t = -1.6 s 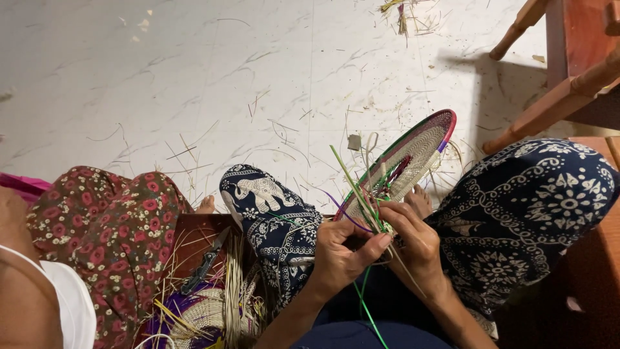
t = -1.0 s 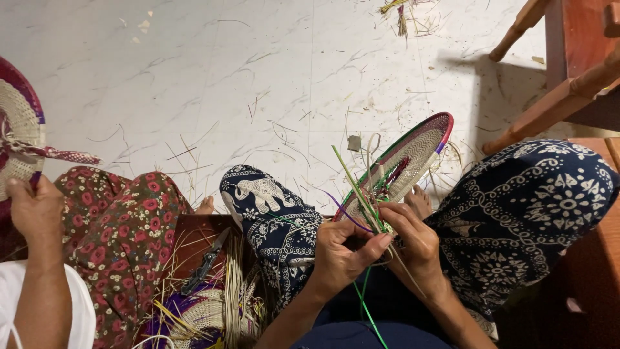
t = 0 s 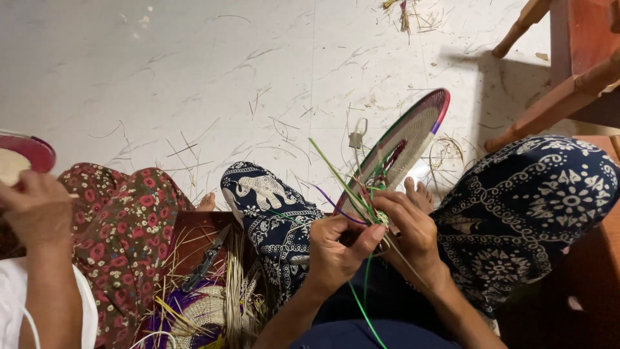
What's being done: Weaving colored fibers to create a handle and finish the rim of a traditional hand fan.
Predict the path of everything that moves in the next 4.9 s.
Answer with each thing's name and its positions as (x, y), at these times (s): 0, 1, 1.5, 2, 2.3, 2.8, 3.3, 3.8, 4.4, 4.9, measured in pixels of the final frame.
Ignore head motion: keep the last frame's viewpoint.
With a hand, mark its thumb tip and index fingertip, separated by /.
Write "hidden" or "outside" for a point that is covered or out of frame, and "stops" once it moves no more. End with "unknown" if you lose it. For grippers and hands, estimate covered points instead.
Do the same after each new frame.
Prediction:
round woven fan with green and maroon trim and loose handle fibers: (391, 160) (362, 148) (360, 155) (357, 159) (350, 160) (346, 161) stops
left hand: (380, 225)/(377, 234) (381, 237)/(369, 268) (385, 238)/(368, 269) (384, 240)/(385, 265) (380, 240)/(381, 269) (382, 238)/(384, 267) stops
right hand: (376, 223)/(373, 203) (372, 237)/(363, 207) (370, 238)/(366, 209) (369, 246)/(364, 211) (369, 255)/(360, 212) (367, 239)/(358, 211) stops

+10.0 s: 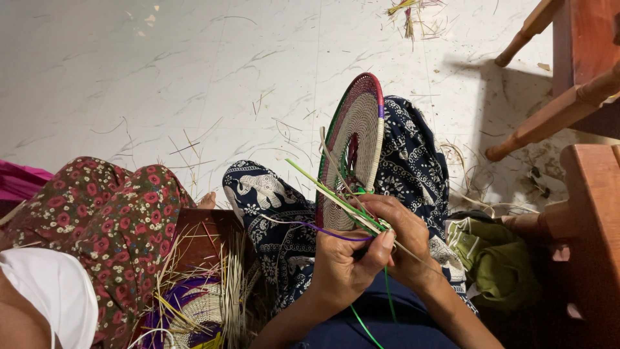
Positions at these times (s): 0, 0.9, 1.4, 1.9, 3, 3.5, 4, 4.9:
round woven fan with green and maroon trim and loose handle fibers: (350, 156) (349, 156) (343, 159) (411, 193) hidden hidden (413, 208) (399, 192)
left hand: (388, 235)/(392, 259) (388, 235)/(392, 259) (394, 251)/(385, 232) (411, 135)/(406, 127) (256, 223)/(255, 218) (299, 194)/(301, 188) (364, 174)/(343, 138) (452, 140)/(425, 128)
right hand: (376, 239)/(364, 210) (381, 247)/(364, 210) (429, 131)/(418, 126) (486, 82)/(479, 82) unknown

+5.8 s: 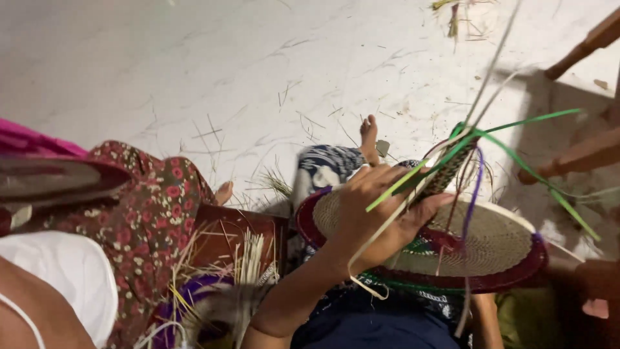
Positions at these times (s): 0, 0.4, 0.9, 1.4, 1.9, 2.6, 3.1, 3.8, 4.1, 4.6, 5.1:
round woven fan with green and maroon trim and loose handle fibers: (424, 238) (407, 257) (376, 242) (397, 261) (406, 254) (408, 254) (404, 258) (415, 277) (413, 281) (414, 280) (408, 274)
left hand: (447, 200)/(423, 183) (425, 205)/(400, 165) (388, 192)/(368, 188) (441, 228)/(411, 189) (434, 202)/(408, 152) (429, 190)/(427, 168) (448, 184)/(433, 172) (494, 235)/(471, 211) (500, 246)/(479, 219) (503, 244)/(482, 215) (477, 214)/(461, 203)
right hand: (459, 219)/(457, 215) (454, 223)/(453, 215) (448, 251)/(446, 239) (452, 262)/(454, 248) (501, 258)/(498, 250) (452, 182)/(455, 177) (463, 212)/(461, 209) (493, 244)/(500, 240) (501, 254)/(506, 241) (506, 250)/(506, 249) (512, 268)/(508, 253)

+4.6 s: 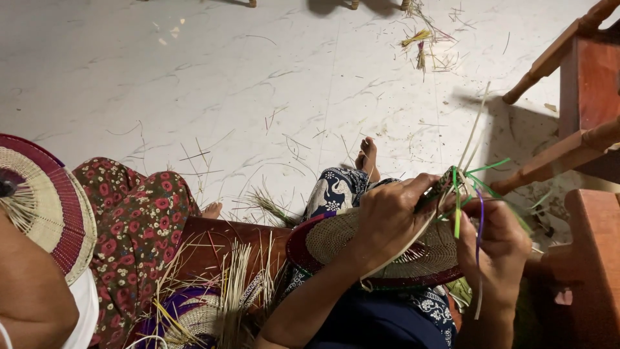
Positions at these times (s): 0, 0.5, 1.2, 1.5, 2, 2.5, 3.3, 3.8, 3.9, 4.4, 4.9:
round woven fan with green and maroon trim and loose handle fibers: (386, 244) (380, 241) (386, 244) (387, 245) (388, 245) (381, 242) (379, 226) (385, 225) (386, 224) (378, 223) (379, 225)
black-handled folding knife: (6, 188) (6, 188) (6, 188) (6, 188) (6, 188) (6, 188) (186, 240) (219, 212) (287, 202) (458, 306) (450, 327)
left hand: (453, 198)/(437, 180) (433, 180)/(423, 176) (451, 191)/(435, 180) (450, 191)/(436, 180) (442, 185)/(431, 182) (435, 186)/(425, 172) (186, 234)/(222, 232) (177, 235)/(202, 268) (210, 224)/(199, 241) (415, 154)/(418, 143) (421, 159)/(409, 138)
right hand: (461, 211)/(460, 211) (464, 222)/(461, 212) (479, 178)/(478, 184) (493, 172)/(496, 183) (489, 252)/(512, 183) (474, 204)/(476, 208) (194, 255)/(184, 226) (278, 203)/(265, 201) (374, 207)/(366, 201) (469, 309)/(435, 316) (418, 343)/(397, 345)

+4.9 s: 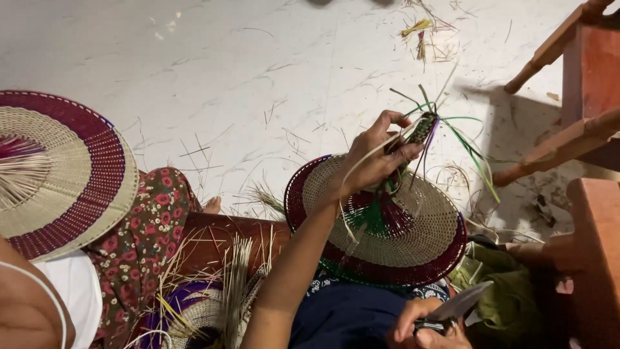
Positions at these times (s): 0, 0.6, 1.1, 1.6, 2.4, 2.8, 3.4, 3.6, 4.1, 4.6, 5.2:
round woven fan with green and maroon trim and loose handle fibers: (378, 217) (376, 217) (375, 217) (379, 205) (400, 162) (401, 175) (393, 183) (389, 181) (382, 193) stops
black-handled folding knife: (446, 314) (438, 315) (521, 263) (529, 187) (485, 148) (480, 158) (460, 176) (466, 166) (444, 140) (431, 97) (425, 106)
left hand: (419, 150)/(407, 129) (417, 154)/(409, 144) (410, 148)/(414, 149) (412, 126)/(413, 131) (420, 114)/(421, 113) (415, 120)/(409, 109) (402, 127)/(401, 127) (390, 130)/(391, 120) (306, 186)/(306, 188) (393, 100)/(394, 87) (429, 111)/(435, 103)
right hand: (417, 332)/(397, 334) (407, 329)/(391, 333) (488, 266)/(490, 225) (510, 196)/(494, 185) (485, 166)/(467, 178) (481, 176)/(463, 188) (467, 184)/(450, 197) (468, 183)/(456, 194) (432, 170)/(437, 165) (410, 135)/(418, 125) (415, 136)/(419, 133)

